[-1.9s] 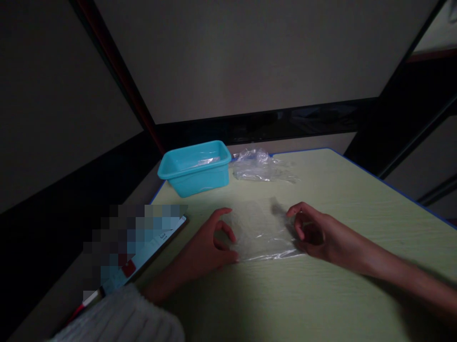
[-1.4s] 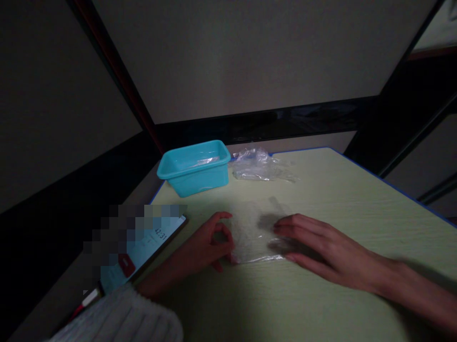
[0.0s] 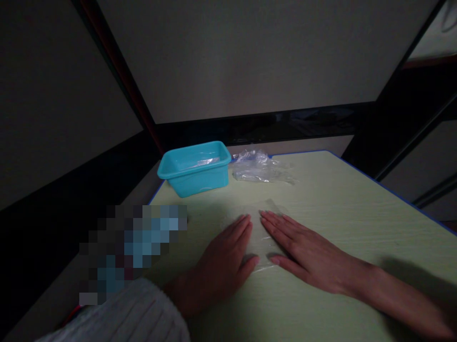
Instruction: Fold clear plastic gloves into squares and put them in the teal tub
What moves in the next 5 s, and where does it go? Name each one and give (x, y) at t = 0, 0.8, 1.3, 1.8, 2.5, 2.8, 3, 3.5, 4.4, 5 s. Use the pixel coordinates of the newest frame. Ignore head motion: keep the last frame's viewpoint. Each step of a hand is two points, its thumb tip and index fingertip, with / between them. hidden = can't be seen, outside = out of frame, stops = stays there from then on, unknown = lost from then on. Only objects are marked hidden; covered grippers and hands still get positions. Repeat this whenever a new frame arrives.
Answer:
left hand: (254, 258)/(254, 225) (253, 265)/(246, 224) (250, 253)/(249, 222) (254, 257)/(244, 215) (252, 267)/(248, 280) (258, 281)/(240, 283) (258, 287)/(236, 286) (256, 291)/(253, 270) (256, 290)/(255, 270) (251, 271)/(250, 273)
right hand: (270, 261)/(260, 222) (282, 269)/(269, 215) (273, 233)/(262, 208) (275, 242)/(263, 208) (305, 258)/(310, 268) (309, 256)/(311, 268) (313, 256)/(310, 268) (307, 246)/(304, 255) (314, 254)/(313, 266) (322, 253)/(315, 258)

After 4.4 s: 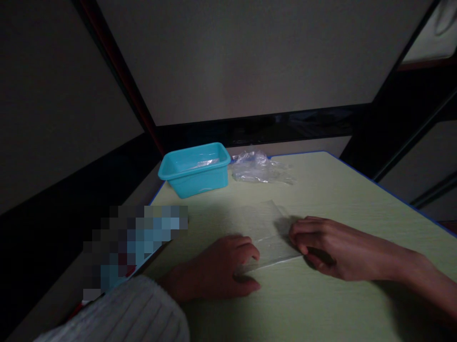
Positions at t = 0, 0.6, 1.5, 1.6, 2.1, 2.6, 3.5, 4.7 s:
clear plastic glove: (264, 235) (264, 235) (265, 231) (264, 231) (267, 232) (267, 232) (280, 241) (274, 251)
left hand: (255, 289)/(254, 269) (250, 270)/(249, 272) (247, 260)/(248, 267) (247, 262)/(248, 268) (254, 273)/(257, 263) (250, 265)/(255, 258) (239, 234)/(239, 244) (235, 230)/(238, 209)
right hand: (312, 253)/(311, 265) (320, 252)/(313, 257) (297, 250)/(301, 259) (296, 248)/(302, 260) (298, 242)/(304, 255) (304, 234)/(311, 245) (319, 217)/(321, 224) (290, 220)/(275, 218)

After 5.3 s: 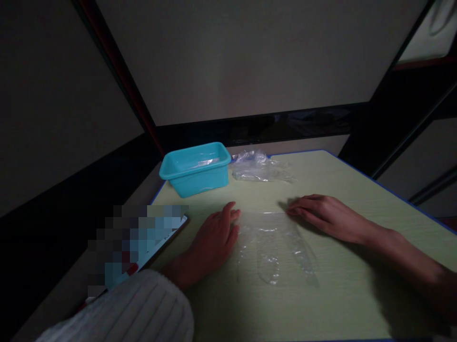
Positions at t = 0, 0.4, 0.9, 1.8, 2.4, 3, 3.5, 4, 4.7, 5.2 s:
clear plastic glove: (271, 247) (267, 248) (265, 244) (258, 234) (266, 232) (264, 231) (264, 231) (263, 230) (262, 230) (260, 229)
left hand: (235, 226)/(239, 206) (231, 220)/(235, 200) (237, 227)/(249, 209) (235, 224)/(242, 214) (257, 275)/(267, 255) (250, 265)/(253, 255) (247, 248)/(252, 250) (246, 240)/(250, 244) (248, 243)/(255, 239) (240, 229)/(248, 227)
right hand: (294, 210)/(290, 217) (295, 223)/(288, 226) (299, 226)/(298, 237) (285, 249)/(266, 207) (291, 252)/(275, 209) (291, 250)/(274, 209) (301, 253)/(308, 264) (296, 248)/(306, 262) (296, 243)/(293, 247) (292, 237)/(275, 235)

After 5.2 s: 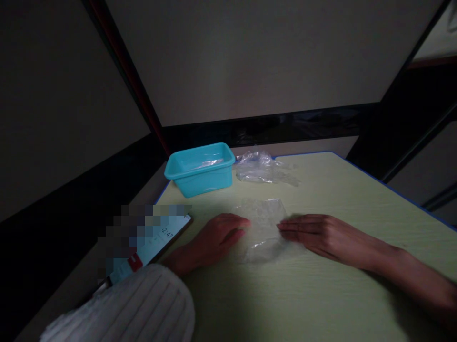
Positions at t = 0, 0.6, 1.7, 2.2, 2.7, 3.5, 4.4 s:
clear plastic glove: (263, 231) (267, 233) (270, 231) (273, 237) stops
left hand: (243, 230)/(251, 228) (242, 227)/(249, 225) (239, 226)/(239, 219) (233, 219)/(238, 216) (254, 212)/(257, 214) (256, 213)/(257, 216) (245, 230)/(251, 215)
right hand: (296, 240)/(279, 237) (302, 248)/(285, 246) (289, 221)/(288, 209) (289, 227)/(287, 213) (287, 222)/(285, 213) (288, 222)/(284, 212) (290, 218)/(287, 212)

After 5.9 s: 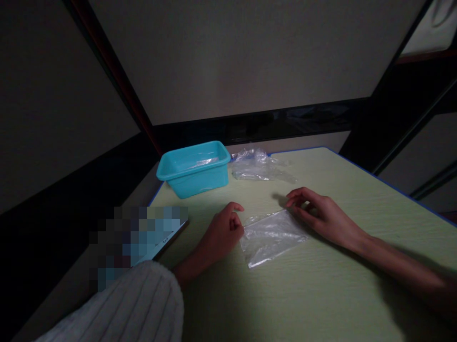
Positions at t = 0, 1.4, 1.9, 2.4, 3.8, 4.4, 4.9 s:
clear plastic glove: (273, 237) (277, 242) (274, 243) (278, 235) (260, 229) stops
left hand: (238, 230)/(245, 215) (288, 267)/(274, 225) (281, 267)/(268, 228) (271, 271)/(272, 233) (280, 291)/(291, 256) (291, 309)/(297, 259) (291, 306)/(290, 251)
right hand: (294, 207)/(287, 203) (283, 257)/(264, 218) (283, 259)/(264, 217) (291, 216)/(275, 209) (290, 237)/(293, 246) (291, 240)/(298, 249) (297, 252)/(299, 264)

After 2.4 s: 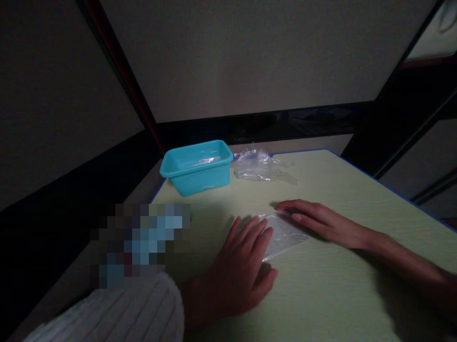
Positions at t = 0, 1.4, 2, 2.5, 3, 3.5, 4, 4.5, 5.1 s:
clear plastic glove: (278, 235) (261, 229) (262, 228) (262, 227) (262, 227) (261, 227) (263, 230) (266, 242) (266, 242)
left hand: (271, 269)/(273, 233) (280, 289)/(292, 255) (290, 307)/(297, 259) (291, 305)/(291, 251) (293, 308)/(290, 250) (293, 313)/(295, 256) (288, 301)/(288, 249) (257, 249)/(257, 219) unknown
right hand: (292, 217)/(276, 210) (291, 237)/(294, 246) (292, 239)/(298, 249) (297, 252)/(300, 263) (297, 252)/(304, 264) (298, 251)/(300, 263) (307, 256)/(316, 270) (300, 255)/(310, 269) (299, 254)/(306, 267)

